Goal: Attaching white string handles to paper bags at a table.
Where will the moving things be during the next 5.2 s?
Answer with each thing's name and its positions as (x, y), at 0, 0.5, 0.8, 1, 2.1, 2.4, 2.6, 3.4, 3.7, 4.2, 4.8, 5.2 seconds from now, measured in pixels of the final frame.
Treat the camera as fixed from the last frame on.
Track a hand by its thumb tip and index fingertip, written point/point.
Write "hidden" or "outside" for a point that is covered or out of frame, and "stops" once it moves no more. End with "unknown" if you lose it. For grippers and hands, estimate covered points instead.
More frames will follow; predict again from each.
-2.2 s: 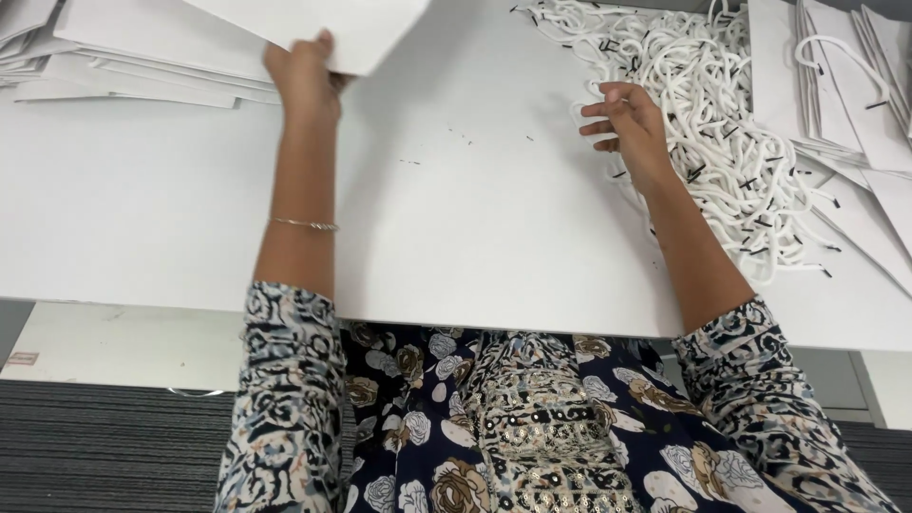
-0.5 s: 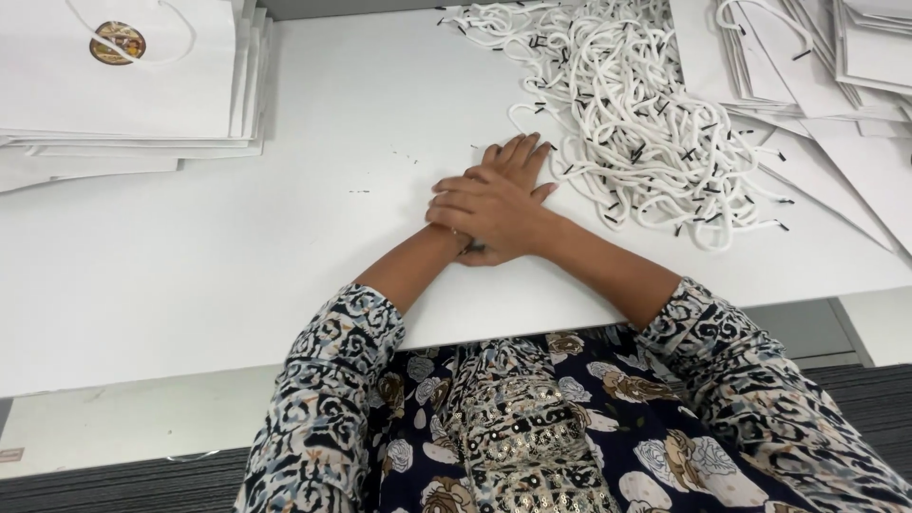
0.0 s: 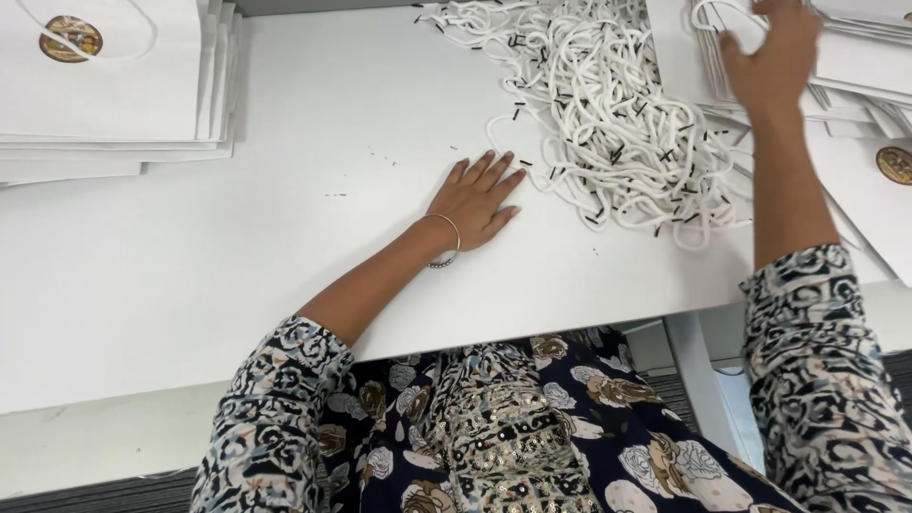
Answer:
white paper bag with round logo: (872, 36) (883, 40) (862, 64) (859, 70) (502, 124) (464, 239) (450, 239) (460, 231) (466, 230) (469, 215) stops
white string handle with black tips: hidden hidden hidden hidden hidden hidden hidden (594, 168) (582, 175) (526, 221) (530, 208) (528, 208)
left hand: (515, 208)/(522, 170) (507, 212)/(515, 172) (509, 210)/(515, 171) (509, 210)/(516, 171) (345, 77)/(398, 78) (379, 169)/(368, 123) (380, 183)/(379, 141) (412, 165)/(404, 134) (418, 239)/(413, 178) (425, 219)/(414, 163) (425, 191)/(415, 165) (427, 189)/(415, 163)
right hand: (731, 52)/(755, 22) (813, 75)/(848, 51) (767, 99)/(819, 91) (769, 107)/(829, 74) (644, 91)/(662, 115) (552, 146)/(564, 150) (544, 169)/(548, 143) (576, 123)/(570, 113) (530, 130)/(526, 123) (453, 202)/(449, 202) (436, 168)/(430, 162) (435, 170)/(428, 167)

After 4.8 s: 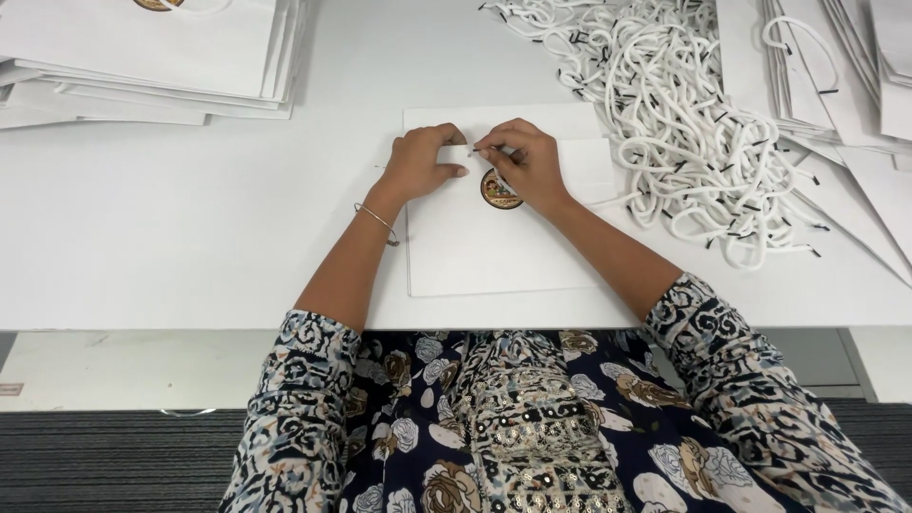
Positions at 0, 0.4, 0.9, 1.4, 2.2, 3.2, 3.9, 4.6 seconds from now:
white string handle with black tips: (573, 205) (571, 205) (573, 205) (575, 206) (575, 205) (576, 207) (544, 178) (512, 250)
left hand: (466, 175)/(459, 148) (468, 173)/(459, 146) (467, 172)/(458, 147) (465, 168)/(461, 145) (475, 157)/(482, 149) (465, 129)/(469, 122) (492, 133)/(487, 126) (525, 252)/(532, 154)
right hand: (483, 153)/(478, 146) (481, 155)/(475, 151) (486, 156)/(478, 152) (478, 160)/(487, 145) (476, 166)/(490, 162) (508, 141)/(505, 142) (522, 169)/(516, 163) (550, 150)/(547, 148)

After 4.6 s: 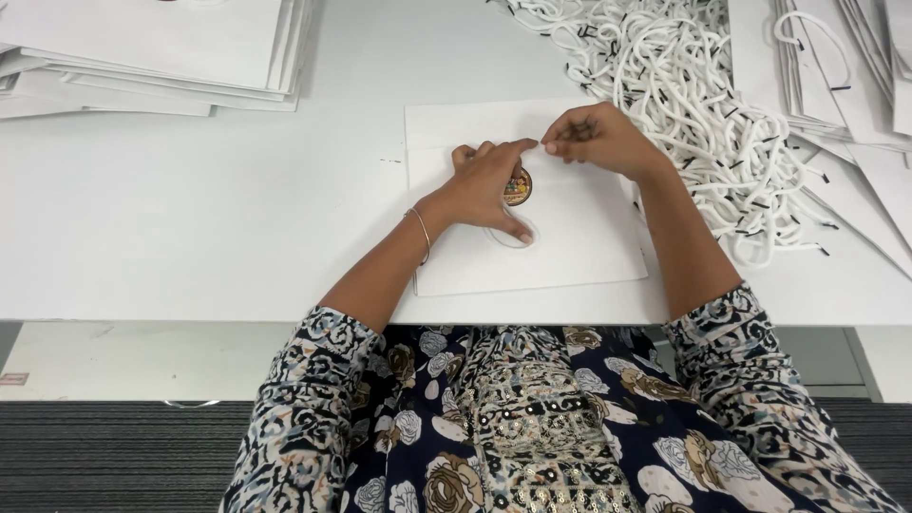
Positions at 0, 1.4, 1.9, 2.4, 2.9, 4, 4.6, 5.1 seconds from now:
white string handle with black tips: (513, 245) (518, 237) (523, 218) (531, 215) (533, 218) (526, 230) (515, 227) (520, 239)
left hand: (526, 247)/(533, 148) (499, 156)/(519, 132) (538, 188)/(520, 141) (539, 185)/(529, 139) (533, 166)/(526, 144) (535, 174)/(537, 175) (522, 172)/(534, 167) (536, 169)/(527, 164)
right hand: (550, 145)/(548, 142) (510, 202)/(522, 183) (566, 165)/(566, 155) (575, 147)/(573, 137) (568, 147)/(571, 139) (556, 164)/(556, 156) (578, 140)/(586, 150) (556, 201)/(561, 207)

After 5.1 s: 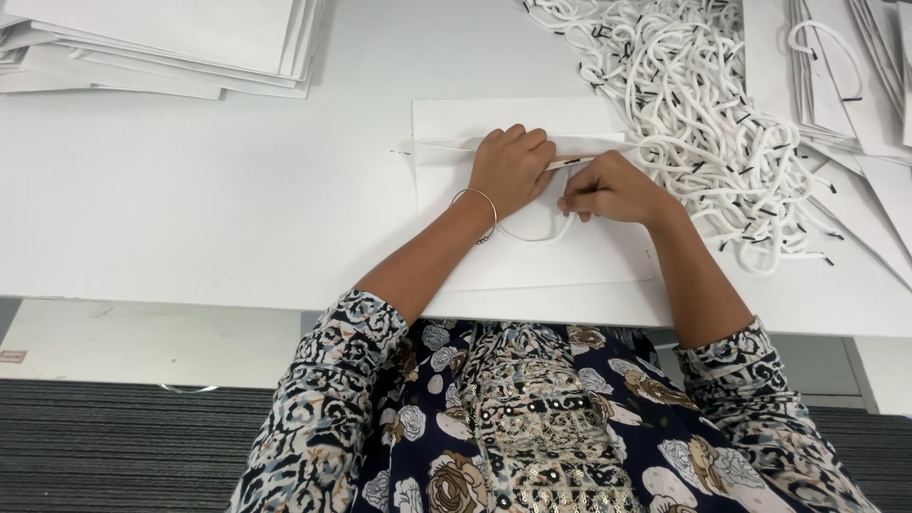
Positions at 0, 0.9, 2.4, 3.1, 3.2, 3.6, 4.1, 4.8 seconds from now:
white paper bag with round logo: (530, 192) (531, 191) (535, 168) stops
white string handle with black tips: (539, 239) (542, 224) (558, 213) stops
white string handle with black tips: hidden hidden hidden hidden hidden (675, 81) (691, 60) (635, 155)
left hand: (549, 168)/(540, 163) (546, 160)/(550, 161) (499, 155)/(514, 142) (557, 221)/(565, 162) (556, 220)/(564, 161) (558, 230)/(559, 167) stops
right hand: (568, 202)/(572, 208) (575, 170)/(585, 163) (551, 178)/(563, 135) (616, 123)/(599, 104) (646, 106)/(630, 88) (663, 55)/(668, 45) outside (563, 119)/(553, 105)

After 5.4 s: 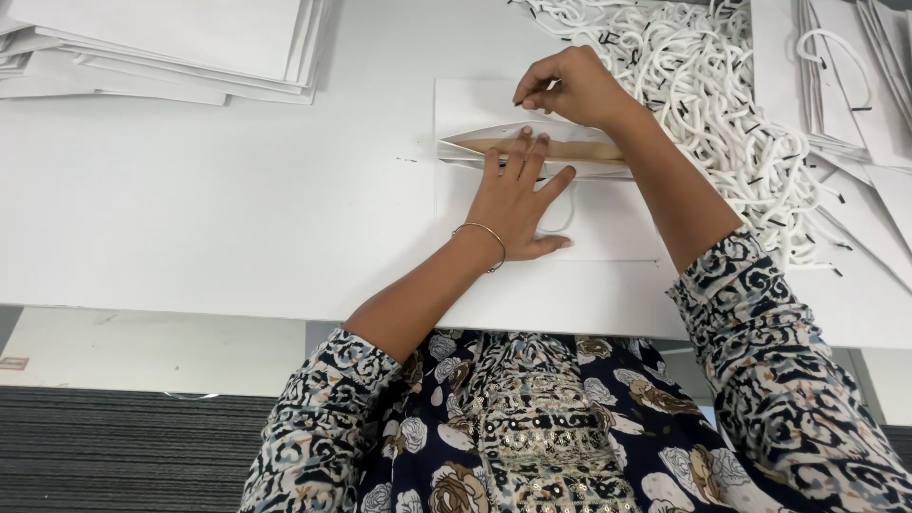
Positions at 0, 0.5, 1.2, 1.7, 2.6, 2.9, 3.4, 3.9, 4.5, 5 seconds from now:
white string handle with black tips: (620, 135) (598, 125) (592, 124) (593, 125) (560, 103) (549, 102) (569, 40) (567, 83) (543, 116) (541, 110)
right hand: (528, 102)/(522, 95) (518, 117)/(507, 117) (513, 126)/(508, 129) (510, 122)/(508, 122) (527, 92)/(532, 110) (528, 66)/(533, 91) (599, 25)/(591, 22) (583, 75)/(577, 66) (584, 148)/(572, 142) (585, 122)/(580, 108)

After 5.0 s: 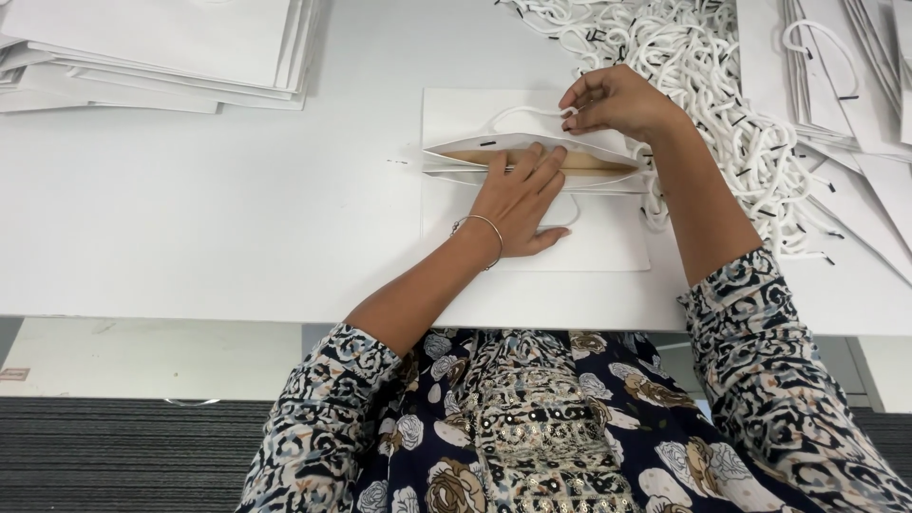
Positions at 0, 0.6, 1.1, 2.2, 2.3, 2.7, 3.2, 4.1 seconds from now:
white paper bag with round logo: (533, 181) (533, 182) (533, 181) (535, 183) (535, 183) (535, 181) (536, 177) (530, 86)
white string handle with black tips: (569, 222) (569, 222) (569, 222) (569, 222) (569, 222) (569, 222) (569, 222) (533, 114)
white string handle with black tips: (530, 110) (530, 118) (530, 119) (528, 123) (527, 122) (530, 122) (589, 114) (551, 1)
left hand: (563, 230)/(551, 175) (562, 230)/(547, 175) (561, 231)/(548, 173) (564, 234)/(548, 169) (563, 234)/(549, 170) (562, 233)/(550, 169) (563, 234)/(549, 173) (498, 126)/(451, 73)
right hand: (574, 120)/(568, 106) (579, 126)/(571, 102) (579, 132)/(572, 110) (581, 145)/(574, 140) (582, 149)/(577, 143) (574, 124)/(579, 119) (612, 97)/(623, 87) (615, 101)/(613, 93)

